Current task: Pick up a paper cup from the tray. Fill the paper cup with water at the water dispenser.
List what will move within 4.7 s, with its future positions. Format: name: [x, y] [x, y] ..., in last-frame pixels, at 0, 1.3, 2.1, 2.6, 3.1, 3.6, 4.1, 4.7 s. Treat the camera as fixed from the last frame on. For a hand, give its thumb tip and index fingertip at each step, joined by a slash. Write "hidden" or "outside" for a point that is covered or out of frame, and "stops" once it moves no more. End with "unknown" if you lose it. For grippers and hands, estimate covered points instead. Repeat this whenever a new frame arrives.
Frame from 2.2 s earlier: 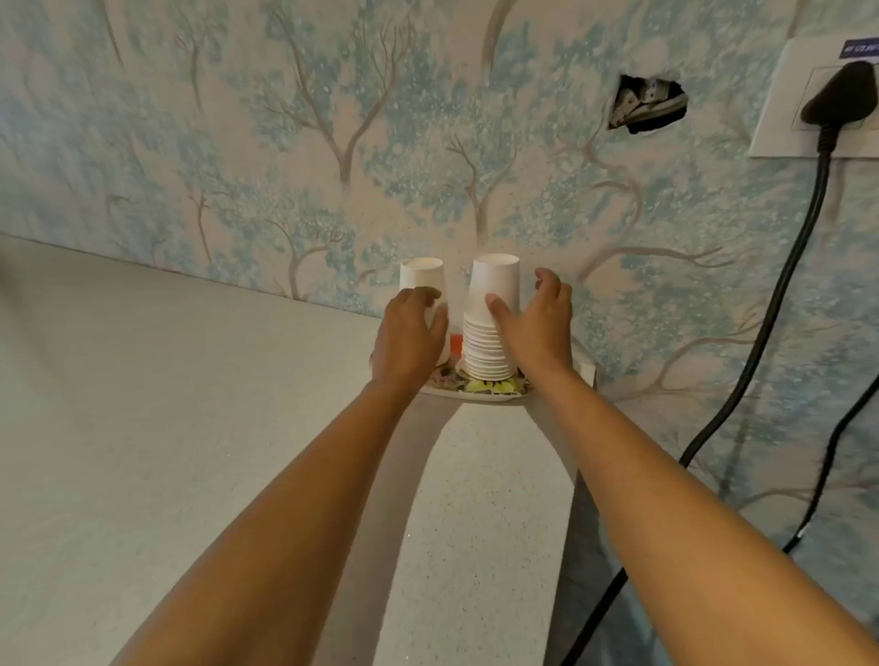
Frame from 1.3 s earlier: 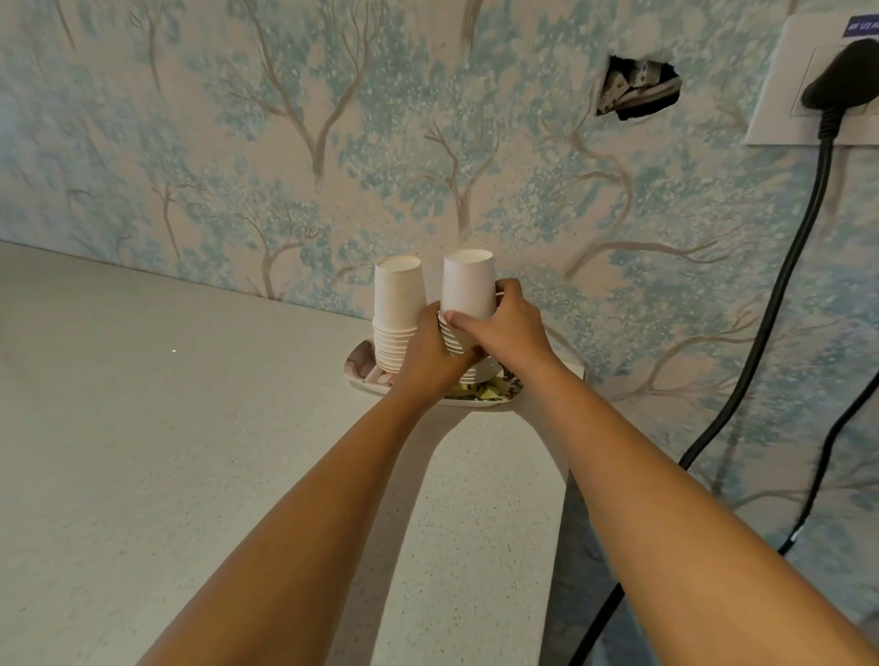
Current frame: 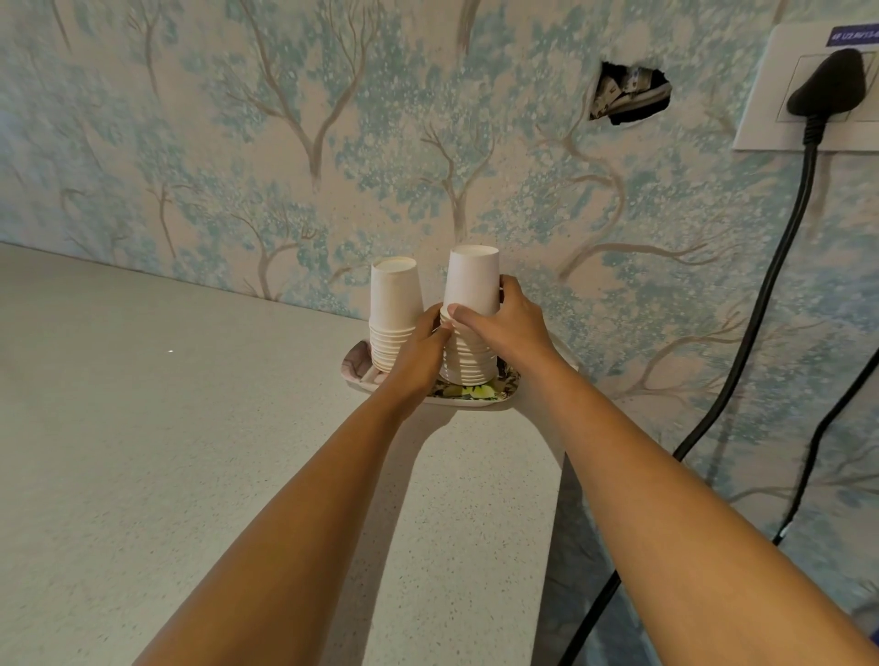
white paper cup: [472, 279] [512, 216] [698, 392] outside outside outside outside outside
left hand: [450, 322]/[460, 305] [468, 314]/[436, 288] [755, 465]/[688, 337] outside/[774, 665] outside outside outside outside
right hand: [450, 306]/[486, 280] [489, 255]/[538, 198] [652, 410]/[716, 297] outside outside outside outside outside

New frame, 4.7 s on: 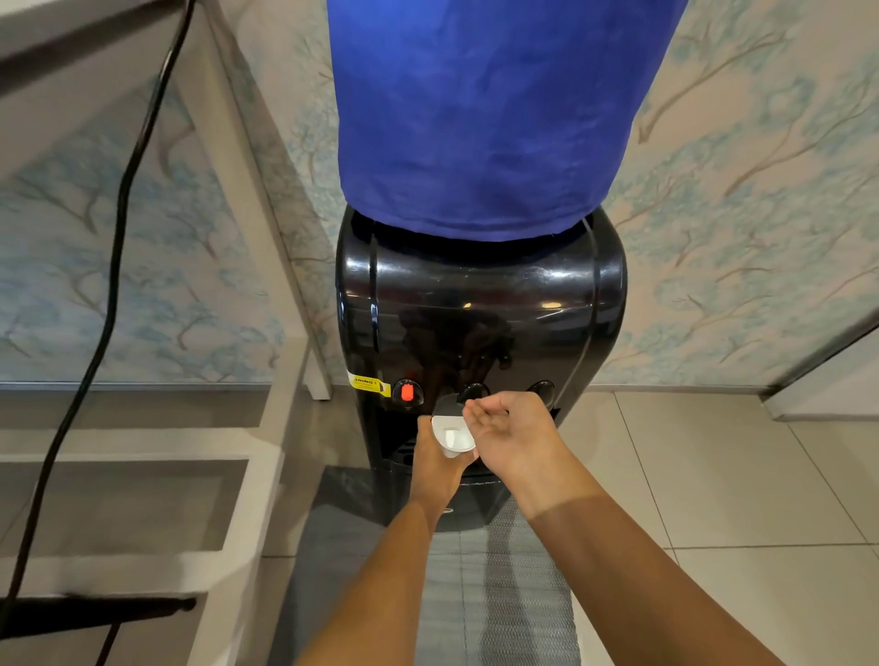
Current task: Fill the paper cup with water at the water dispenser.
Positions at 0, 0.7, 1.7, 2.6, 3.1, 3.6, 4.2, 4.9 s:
white paper cup: [453, 435] [456, 428] [454, 429] [454, 430] [454, 430] [454, 430] [451, 437] [431, 456]
left hand: [478, 449]/[453, 427] [486, 436]/[452, 401] [482, 444]/[449, 406] [478, 448]/[446, 410] [468, 437]/[445, 414] [471, 454]/[442, 423] [476, 461]/[444, 423] [447, 487]/[422, 432]
right hand: [476, 414]/[470, 401] [478, 397]/[489, 385] [477, 395]/[490, 382] [478, 392]/[477, 381] [479, 392]/[477, 384] unknown

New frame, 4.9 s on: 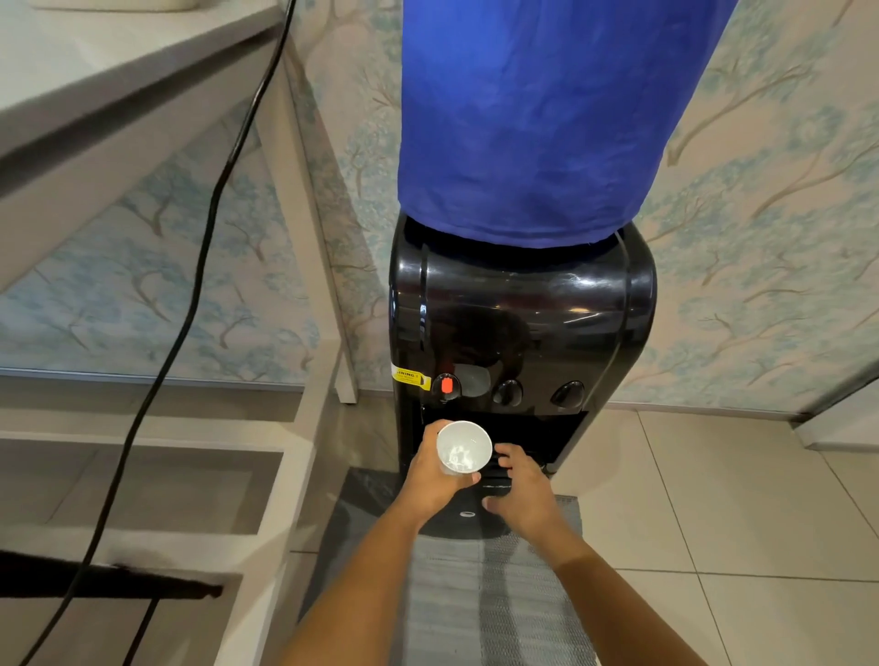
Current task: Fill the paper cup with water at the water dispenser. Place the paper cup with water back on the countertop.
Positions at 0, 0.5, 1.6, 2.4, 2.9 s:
white paper cup: [464, 449] [435, 429] outside outside outside
left hand: [479, 479]/[456, 426] [453, 456]/[430, 394] outside outside outside
right hand: [484, 504]/[495, 447] [415, 473]/[456, 405] outside outside outside

